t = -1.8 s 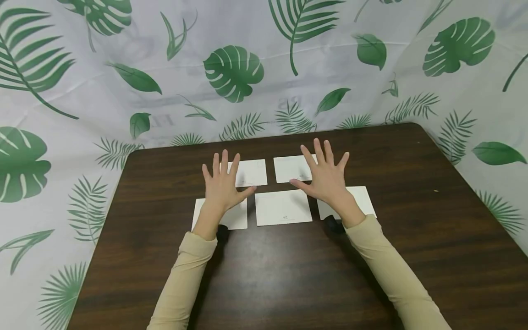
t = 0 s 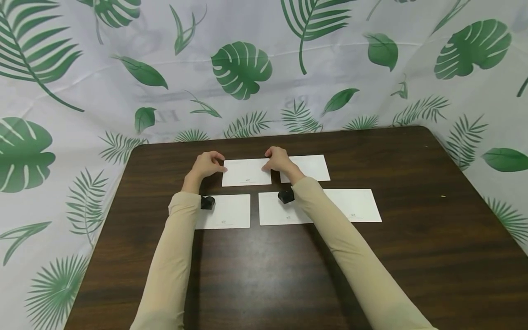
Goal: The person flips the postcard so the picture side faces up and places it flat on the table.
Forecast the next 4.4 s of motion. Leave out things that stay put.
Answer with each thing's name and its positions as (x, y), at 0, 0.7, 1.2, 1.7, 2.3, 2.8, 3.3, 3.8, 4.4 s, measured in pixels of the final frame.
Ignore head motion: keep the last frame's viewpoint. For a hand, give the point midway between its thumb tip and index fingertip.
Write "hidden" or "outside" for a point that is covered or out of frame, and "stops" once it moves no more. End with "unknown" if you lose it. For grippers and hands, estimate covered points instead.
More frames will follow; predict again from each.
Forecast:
pale pink postcard with red lettering: (247, 172) (246, 172) (246, 172) (244, 168) (242, 161) (244, 162) (244, 167) stops

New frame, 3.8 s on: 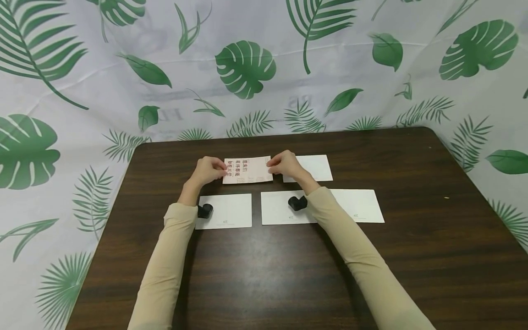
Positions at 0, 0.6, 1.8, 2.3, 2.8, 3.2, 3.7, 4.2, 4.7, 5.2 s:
left hand: (229, 171) (230, 171) (259, 161) (284, 162) (289, 161) stops
right hand: (270, 168) (271, 169) (288, 158) (308, 157) (321, 159) (323, 162) (324, 162) (327, 162) (332, 165) (334, 158)

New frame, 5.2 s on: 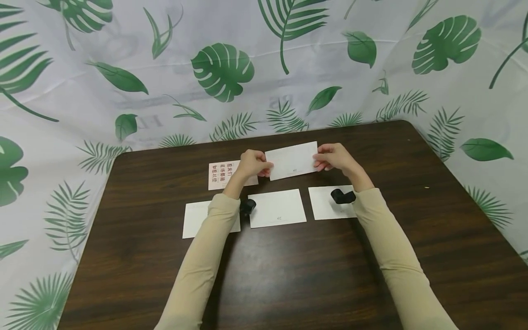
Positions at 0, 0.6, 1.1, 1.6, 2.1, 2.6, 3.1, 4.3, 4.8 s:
left hand: (273, 166) (272, 159) (275, 164) (276, 169) (277, 169) (279, 170) (276, 170) (222, 183) (195, 199)
right hand: (317, 156) (321, 152) (319, 157) (313, 161) (312, 162) (312, 162) (313, 161) (266, 175) (242, 192)

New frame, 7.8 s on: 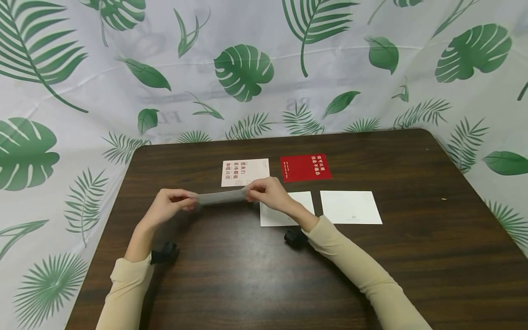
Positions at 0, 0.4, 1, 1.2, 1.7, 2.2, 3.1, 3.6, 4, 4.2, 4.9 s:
blue postcard with large lettering: (221, 196) (222, 201) (223, 208) stops
left hand: (198, 199) (198, 202) (204, 213) (203, 213) (203, 214) (207, 208) (260, 199) (269, 200) stops
right hand: (248, 194) (250, 200) (247, 211) (246, 212) (246, 214) (248, 208) (281, 192) (300, 193) (307, 196) stops

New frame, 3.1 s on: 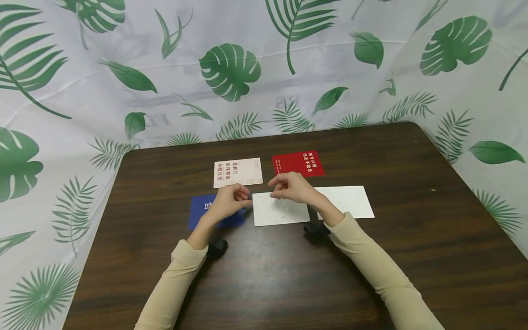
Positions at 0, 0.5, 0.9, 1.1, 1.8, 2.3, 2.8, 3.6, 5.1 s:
blue postcard with small lettering: (281, 207) (281, 207) (281, 207) (281, 207) (281, 207) (280, 206) (279, 199) (278, 191) (282, 204)
left hand: (252, 199) (261, 199) (260, 200) (260, 201) (259, 201) (259, 200) (256, 199) (254, 193) (263, 210)
right hand: (273, 191) (292, 191) (299, 194) (300, 195) (302, 195) (302, 198) (306, 193) (306, 190) (303, 203)

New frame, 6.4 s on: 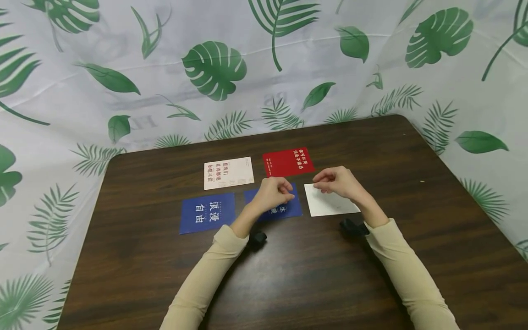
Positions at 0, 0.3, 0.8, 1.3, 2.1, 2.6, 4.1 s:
red postcard with large calligraphy: (332, 198) (332, 198) (332, 198) (332, 198) (336, 198) (336, 197) (341, 189)
left hand: (295, 194) (308, 191) (312, 189) (310, 190) (312, 192) (312, 190) (319, 193)
right hand: (317, 184) (325, 182) (342, 183) (350, 185) (355, 187) (358, 190) (368, 187)

